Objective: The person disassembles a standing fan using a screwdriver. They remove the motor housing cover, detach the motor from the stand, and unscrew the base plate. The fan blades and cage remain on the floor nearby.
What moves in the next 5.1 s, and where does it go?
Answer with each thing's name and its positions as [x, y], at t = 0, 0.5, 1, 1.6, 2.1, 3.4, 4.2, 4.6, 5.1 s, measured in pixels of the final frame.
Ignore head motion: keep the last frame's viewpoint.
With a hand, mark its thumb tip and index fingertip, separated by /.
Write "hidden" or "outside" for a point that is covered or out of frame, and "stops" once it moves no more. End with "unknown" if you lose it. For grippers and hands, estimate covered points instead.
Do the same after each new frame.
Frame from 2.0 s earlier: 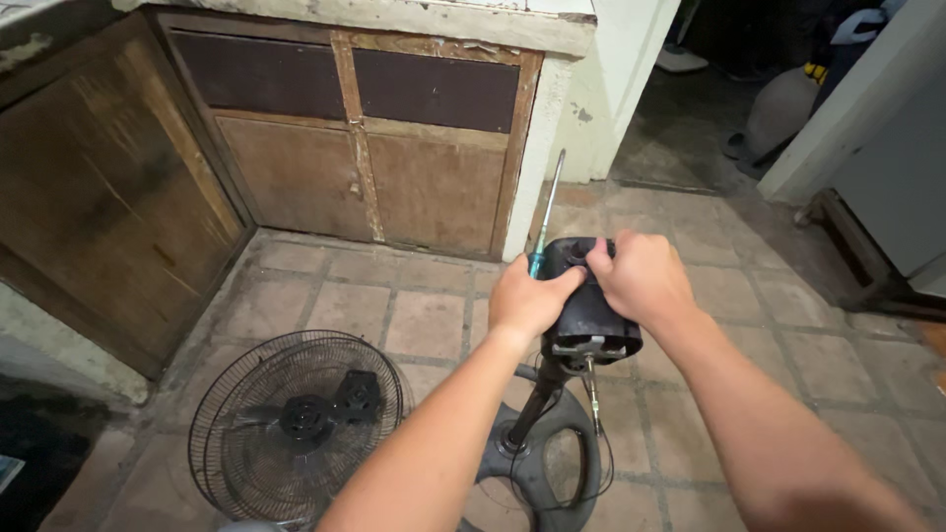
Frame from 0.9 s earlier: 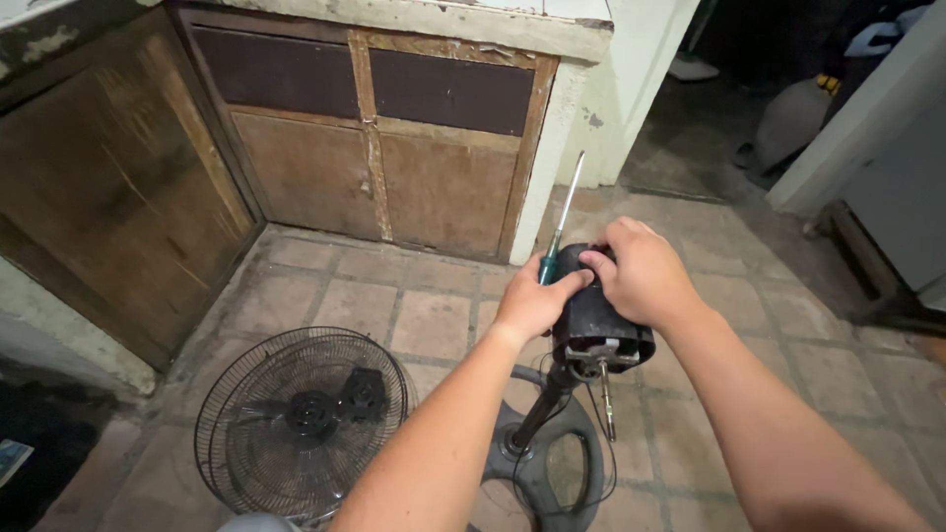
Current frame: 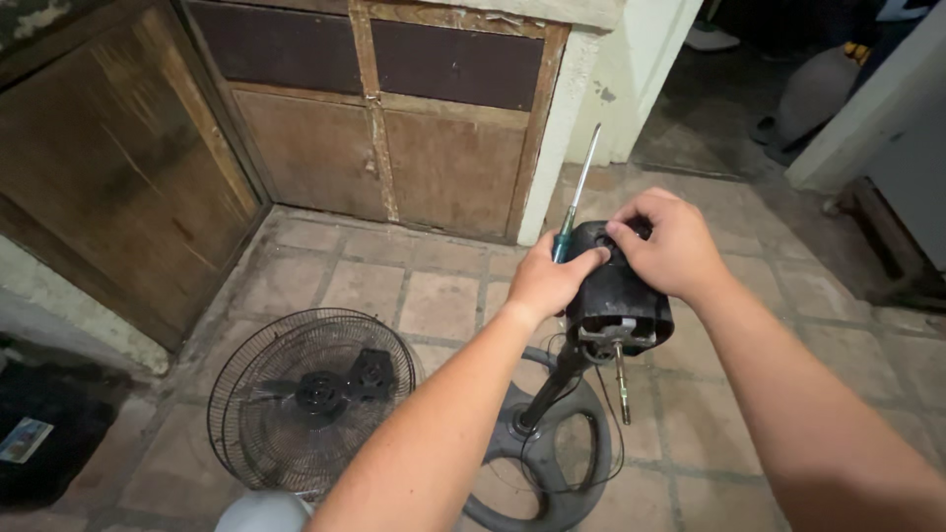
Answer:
teal-handled screwdriver: [569, 219] [571, 214] [571, 213] [571, 213] [570, 213] [555, 252] [551, 295] [553, 284] [554, 258]
left hand: [605, 252]/[578, 239] [605, 253]/[580, 248] [607, 253]/[563, 233] [608, 252]/[577, 241] [606, 249]/[577, 242] [584, 241]/[585, 281] [582, 230]/[580, 275] [573, 238]/[576, 291] [586, 246]/[585, 284]
right hand: [615, 228]/[622, 221] [618, 231]/[651, 247] [630, 222]/[640, 231] [632, 218]/[648, 237] [630, 219]/[645, 232] [659, 249]/[620, 258] [659, 247]/[619, 262] [658, 247]/[603, 262] [672, 309]/[645, 294]

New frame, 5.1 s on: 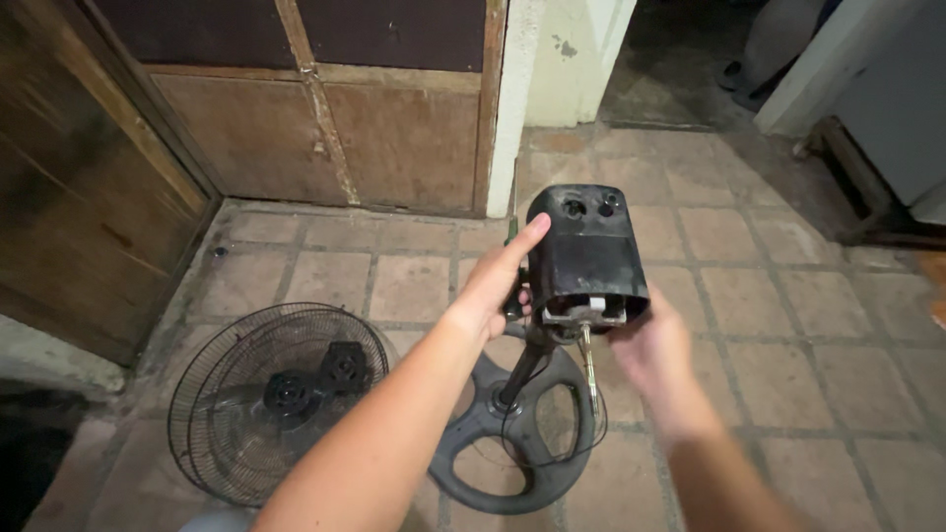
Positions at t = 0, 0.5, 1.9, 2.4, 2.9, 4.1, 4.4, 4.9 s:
black standing fan body (motor, pole and base): [585, 266] [590, 270] [661, 295] [568, 348] [540, 390] [473, 424] [493, 414] [530, 400]
teal-handled screwdriver: [511, 236] [513, 225] [527, 331] [498, 296] [438, 346] [361, 431] [482, 394] [524, 417]
left hand: [543, 221]/[548, 261] [542, 220]/[547, 253] [534, 384]/[519, 373] [468, 321]/[465, 316] [414, 367]/[411, 356] [339, 446]/[344, 430] [476, 419]/[463, 409] [500, 427]/[504, 421]
right hand: [644, 278]/[616, 264] [521, 329]/[532, 304] [637, 306]/[614, 310] [526, 339]/[512, 339] [478, 380]/[467, 383] [407, 436]/[406, 436] [420, 444]/[414, 439] [415, 443]/[406, 449]

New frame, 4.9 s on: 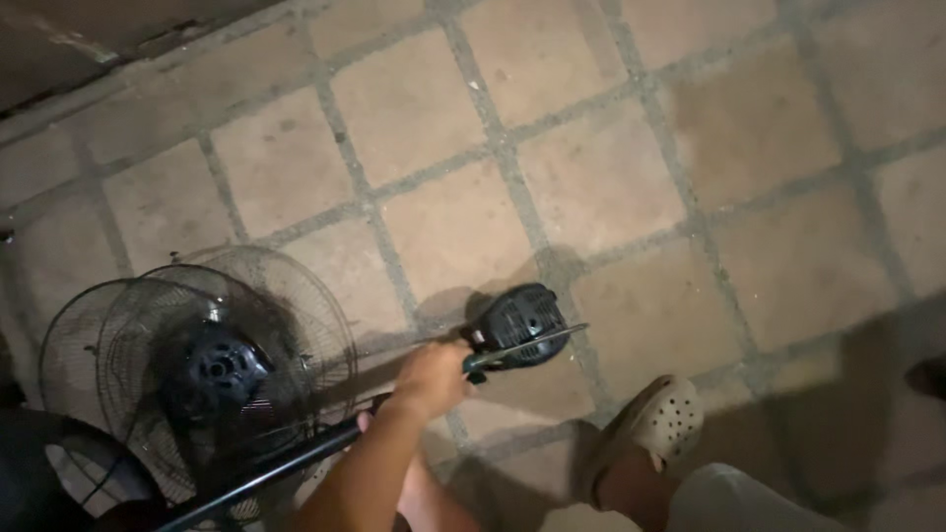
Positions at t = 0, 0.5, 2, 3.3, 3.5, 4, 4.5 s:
black standing fan body (motor, pole and base): [495, 340] [478, 366] [390, 448] [436, 384] [436, 384] [400, 403] [432, 408]
teal-handled screwdriver: [497, 356] [477, 380] [432, 415] [350, 429] [359, 408] [385, 332] [521, 310]
left hand: [465, 389]/[470, 374] [443, 412]/[446, 394] [361, 515]/[341, 466] [328, 454]/[355, 400] [361, 433]/[377, 370] [403, 414]/[394, 398] [425, 439]/[403, 421]
right hand: [369, 425]/[361, 438] [489, 386]/[479, 390] [432, 407]/[477, 399] [366, 416]/[359, 417] [386, 391]/[377, 396] [406, 310]/[395, 320] [516, 322]/[486, 328]

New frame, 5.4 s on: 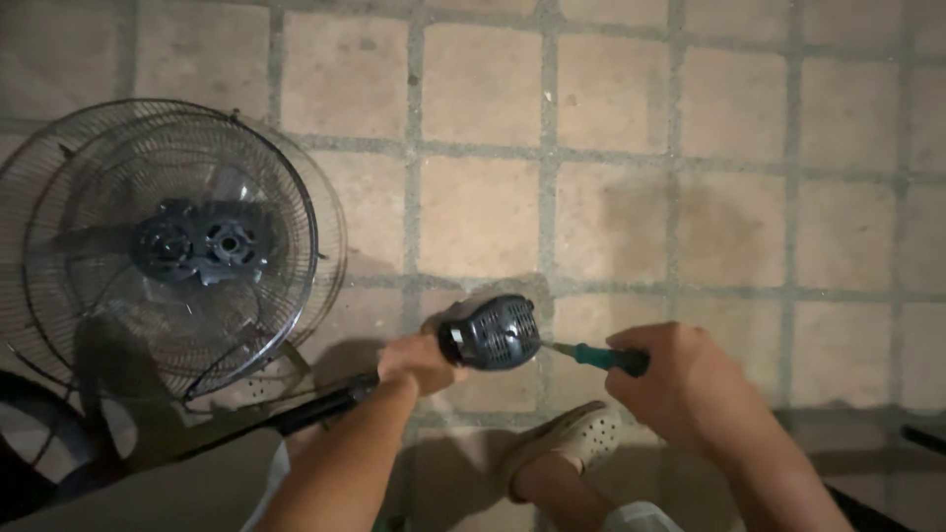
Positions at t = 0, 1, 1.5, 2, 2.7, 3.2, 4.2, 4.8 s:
black standing fan body (motor, pole and base): [466, 340] [469, 331] [460, 322] [461, 319] stops
teal-handled screwdriver: [584, 353] [564, 330] [563, 321] [563, 311] [567, 309] [573, 312] [590, 311] [576, 313]
left hand: [464, 368]/[435, 314] [463, 359]/[437, 333] [461, 357]/[434, 320] [463, 355]/[426, 326] [460, 354]/[421, 323] [459, 353]/[420, 326] stops
right hand: [623, 382]/[629, 357] [576, 339]/[585, 338] [561, 341]/[563, 341] [589, 324]/[607, 308] [585, 339]/[567, 267] [554, 330]/[563, 242] [564, 299]/[595, 247] [591, 327]/[606, 270]

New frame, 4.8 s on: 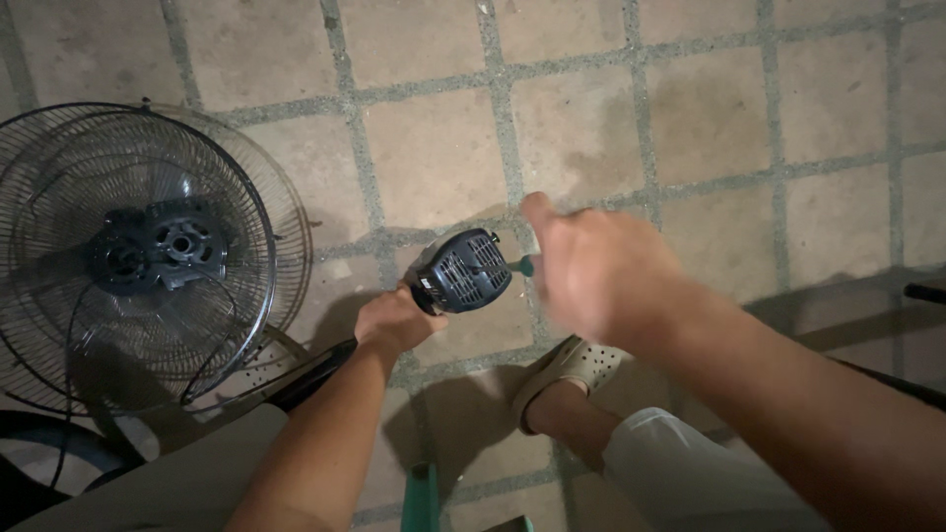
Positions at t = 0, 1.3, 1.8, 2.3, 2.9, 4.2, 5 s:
left hand: [447, 318]/[405, 302] [443, 315]/[401, 293] [442, 317]/[400, 289] [441, 313]/[400, 289] [442, 313]/[400, 286] [444, 308]/[406, 291] [442, 309]/[403, 282]
right hand: [537, 278]/[550, 216] [567, 272]/[541, 202] [574, 265]/[535, 200] [571, 270]/[524, 203] [545, 275]/[574, 260] [575, 283]/[576, 284] [578, 294]/[573, 288]

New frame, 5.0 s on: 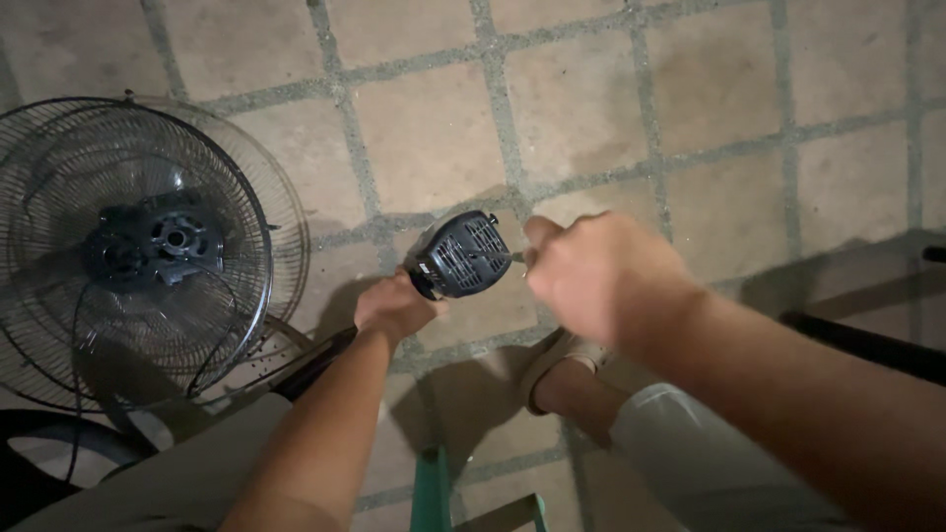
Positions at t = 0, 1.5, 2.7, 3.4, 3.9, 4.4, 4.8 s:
black standing fan body (motor, pole and base): [439, 267] [441, 265] [438, 260] [440, 263] [432, 275] [420, 269] [433, 276]
teal-handled screwdriver: [522, 257] [523, 240] [523, 238] [530, 236] [463, 203] [402, 306] [423, 271]
right hand: [581, 289]/[576, 282] [534, 246]/[549, 225] [541, 265]/[532, 220] [581, 220]/[561, 193] [521, 292]/[506, 208] [485, 286]/[446, 255] [470, 291]/[453, 246]

